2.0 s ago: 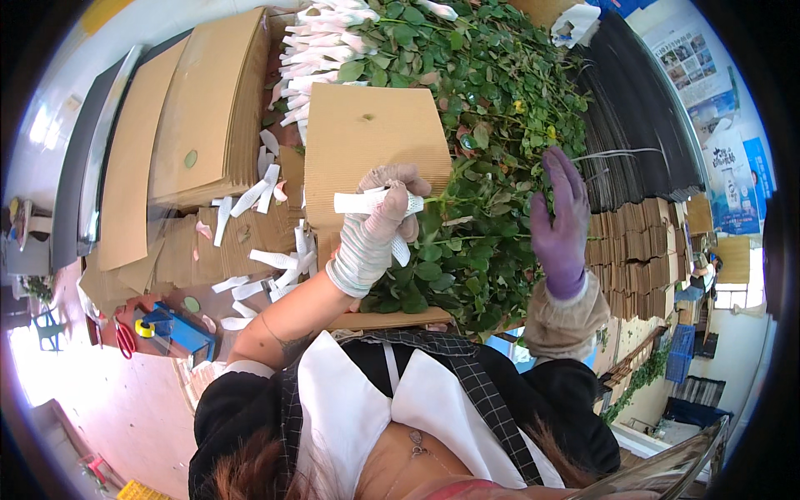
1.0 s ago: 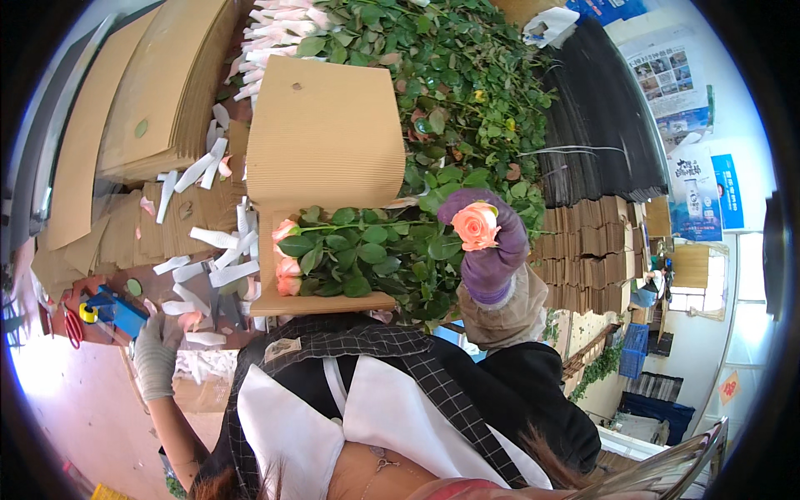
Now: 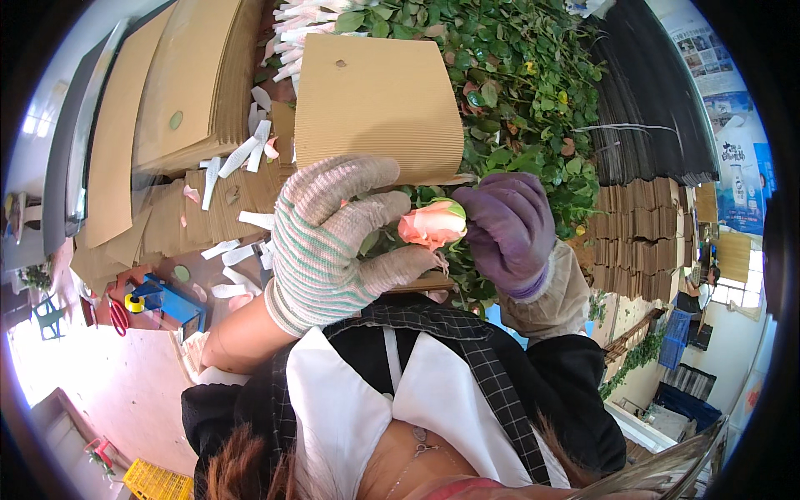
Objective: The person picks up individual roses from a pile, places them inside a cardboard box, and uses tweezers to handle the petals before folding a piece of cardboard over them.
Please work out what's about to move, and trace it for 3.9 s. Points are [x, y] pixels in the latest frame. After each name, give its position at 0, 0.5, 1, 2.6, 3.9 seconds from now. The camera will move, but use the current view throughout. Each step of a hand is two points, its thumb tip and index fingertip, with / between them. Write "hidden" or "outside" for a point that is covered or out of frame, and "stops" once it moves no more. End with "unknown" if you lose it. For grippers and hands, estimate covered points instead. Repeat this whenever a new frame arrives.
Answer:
pink rose: [436, 224] [419, 207] [434, 181] [348, 204] [346, 199]
left hand: [414, 258]/[403, 204] [418, 246]/[398, 199] [435, 228]/[442, 221] [350, 246]/[354, 226] [348, 263]/[346, 251]
right hand: [459, 228]/[456, 193] [448, 218]/[441, 188] [451, 189]/[447, 166] [389, 216]/[370, 194] [382, 241]/[382, 233]

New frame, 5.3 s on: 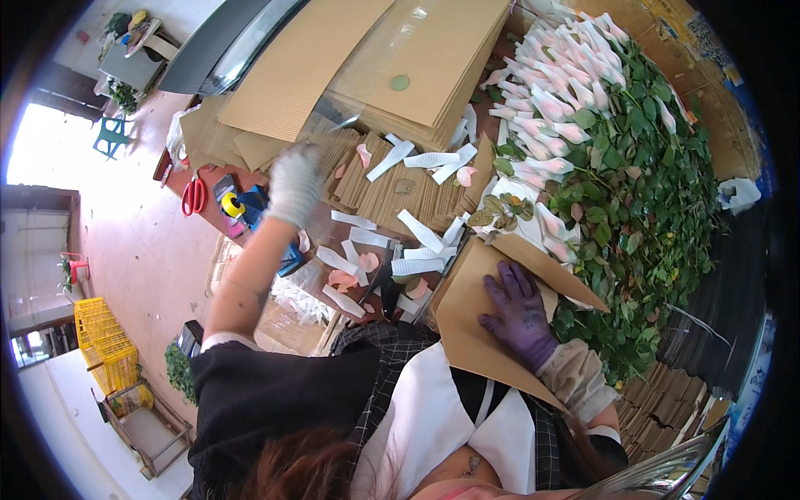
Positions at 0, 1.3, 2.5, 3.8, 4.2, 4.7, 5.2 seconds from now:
corrugated cardboard sheet: [490, 312] [483, 342] [470, 333] [492, 318] stops
small cardboard strip: hidden [470, 267] [491, 297] [469, 276] [478, 267] [471, 268] [490, 267]
pink rose: hidden hidden hidden [538, 228] [597, 221] [578, 223] [666, 377]
white foam net sleeve: hidden hidden hidden [535, 223] [593, 217] [574, 218] [668, 378]
left hand: [320, 173]/[313, 157] [454, 305]/[465, 291] [475, 299]/[495, 275] [464, 308]/[475, 290] [471, 303]/[487, 283] [467, 304]/[480, 284] [463, 301]/[482, 280]
right hand: [481, 318]/[488, 278] [497, 312]/[499, 298] [482, 316]/[492, 283] [549, 250]/[555, 238] [631, 225]/[640, 216] [588, 241]/[593, 235] [653, 359]/[668, 351]

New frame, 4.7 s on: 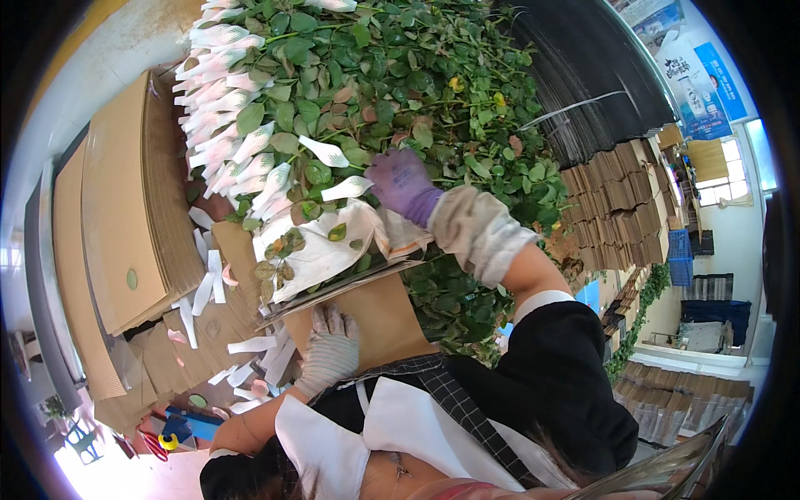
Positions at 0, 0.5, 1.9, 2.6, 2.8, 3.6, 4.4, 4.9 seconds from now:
corrugated cardboard sheet: [378, 322] [382, 322] [374, 333] [361, 306] stops
small cardboard strip: [312, 325] [324, 307] [322, 319] stops
pink rose: [354, 187] [565, 250] [701, 282] [365, 363] [353, 364] [361, 359] stops
pink rose: [328, 154] [328, 154] [328, 154] [328, 154] [328, 154] [339, 155] [496, 265] [357, 339]
white foam net sleeve: [346, 189] [568, 252] [706, 297] [354, 367] hidden hidden hidden hidden
white foam net sleeve: [324, 151] [324, 151] [324, 151] [324, 151] [324, 151] [334, 152] [494, 273] [339, 347]
left hand: [347, 342]/[340, 317] [341, 343]/[338, 313] [348, 348]/[344, 318] [340, 383]/[330, 366] [283, 383]/[275, 373] [354, 376]/[355, 362] [351, 371]/[348, 358] [350, 363]/[361, 348]
right hand: [382, 187]/[381, 177] [535, 241]/[546, 214] [671, 261]/[670, 242] [392, 360]/[394, 353] [389, 358]/[391, 349] [356, 178]/[365, 162] [522, 259]/[514, 217] [393, 339]/[378, 329]

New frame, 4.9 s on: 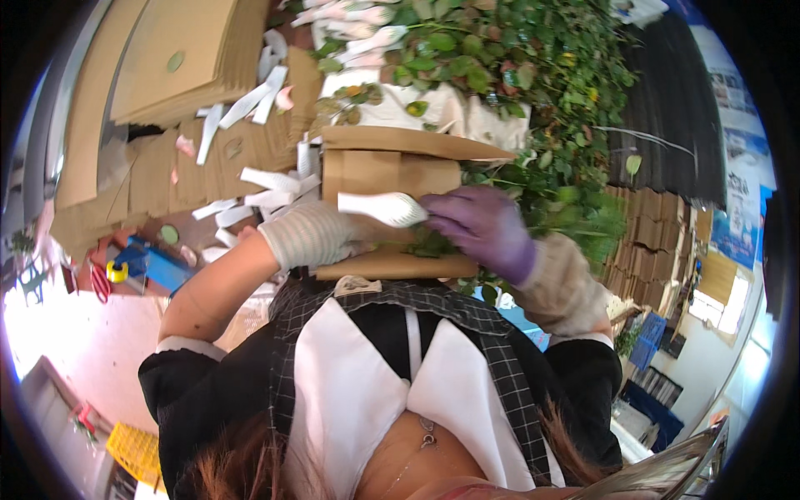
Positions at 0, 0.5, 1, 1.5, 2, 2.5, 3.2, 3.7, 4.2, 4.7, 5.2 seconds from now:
pink rose: [401, 210] [371, 226] [371, 219] hidden hidden hidden hidden [361, 221] stops
pink rose: hidden hidden hidden [381, 45] [637, 86] [639, 91] [363, 196] [367, 201] [369, 195] hidden hidden
white foam net sleeve: [382, 207] [361, 226] hidden hidden hidden hidden hidden hidden hidden hidden hidden
white foam net sleeve: hidden hidden hidden [366, 51] [609, 103] [598, 100] [352, 197] [295, 183] hidden hidden hidden
left hand: [368, 241]/[386, 231] [332, 233]/[324, 220] [357, 232]/[362, 208] [361, 244]/[371, 225] [360, 238]/[368, 220] [356, 236]/[364, 221] [360, 234]/[360, 222] [288, 191]/[275, 192] [358, 236]/[352, 222] [373, 233]/[375, 189] [351, 229]/[367, 206]
right hand: [438, 225]/[429, 208] [401, 236]/[394, 223] [400, 237]/[391, 219] [415, 64]/[407, 44] [587, 78]/[595, 50] [606, 71]/[619, 55] [412, 204]/[390, 188] [408, 211]/[386, 194] [409, 208]/[388, 190] [407, 222]/[384, 200] outside

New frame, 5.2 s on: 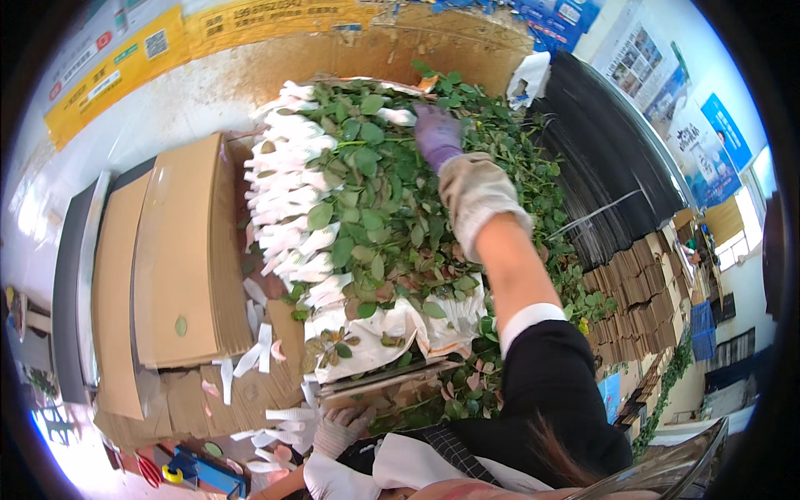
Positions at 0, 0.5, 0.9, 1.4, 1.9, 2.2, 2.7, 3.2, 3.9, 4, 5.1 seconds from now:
pink rose: [402, 117] [591, 254] [579, 327] [414, 417] [366, 397] [363, 392] [375, 398] [379, 419] [367, 389] [365, 388] [359, 396]
white foam net sleeve: [398, 116] [593, 260] [576, 336] [395, 424] [358, 401] [279, 393] [295, 404] stops
left hand: [365, 430]/[371, 411] [358, 429]/[367, 417] [359, 434]/[361, 416] [369, 441]/[375, 419] [341, 411]/[338, 400] [292, 413]/[272, 402] [370, 432]/[359, 415] [388, 445]/[364, 422] [350, 434]/[343, 417] [346, 432]/[340, 415] [347, 431]/[367, 409]
right hand: [415, 123]/[416, 120] [573, 237]/[584, 218] [566, 314]/[577, 296] [476, 392]/[452, 382] [398, 392]/[374, 385] [398, 391]/[376, 384] [408, 397]/[391, 388] [410, 413]/[399, 405] [401, 390]/[388, 381] [399, 390]/[386, 381] [394, 397]/[373, 387]

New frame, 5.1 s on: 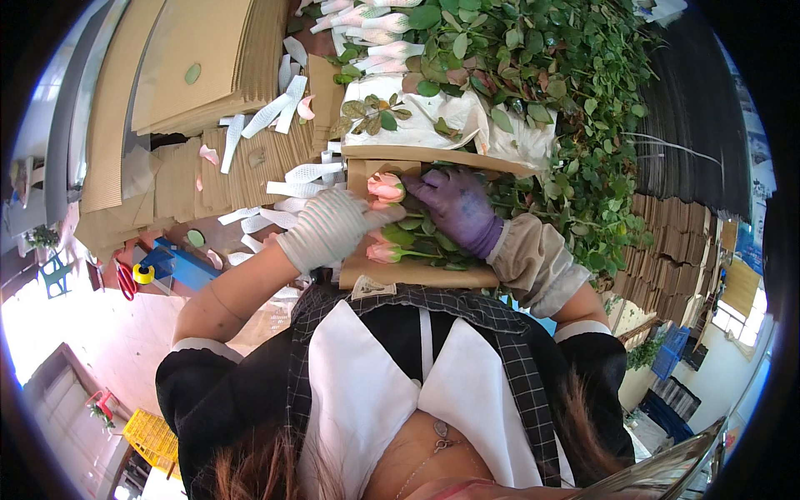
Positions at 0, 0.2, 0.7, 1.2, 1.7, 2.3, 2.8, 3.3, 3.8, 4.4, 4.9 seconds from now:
pink rose in white net: hidden hidden hidden outside hidden [407, 92] stops
pink rose: hidden hidden hidden hidden hidden outside [628, 71] hidden [574, 116] [389, 174] [387, 164]
white foam net sleeve: hidden hidden hidden hidden hidden outside [638, 79] hidden hidden hidden hidden
left hand: [360, 227]/[393, 206] [374, 224]/[385, 186] [398, 243]/[399, 208] [384, 221]/[396, 213] [393, 241]/[391, 201] [383, 218]/[398, 210] [380, 225]/[391, 205] [406, 260]/[412, 210] [336, 192]/[337, 122] [394, 235]/[403, 206] [308, 230]/[307, 203]
right hand: [427, 203]/[408, 182] [427, 202]/[406, 181] [523, 20]/[511, 4] outside unknown

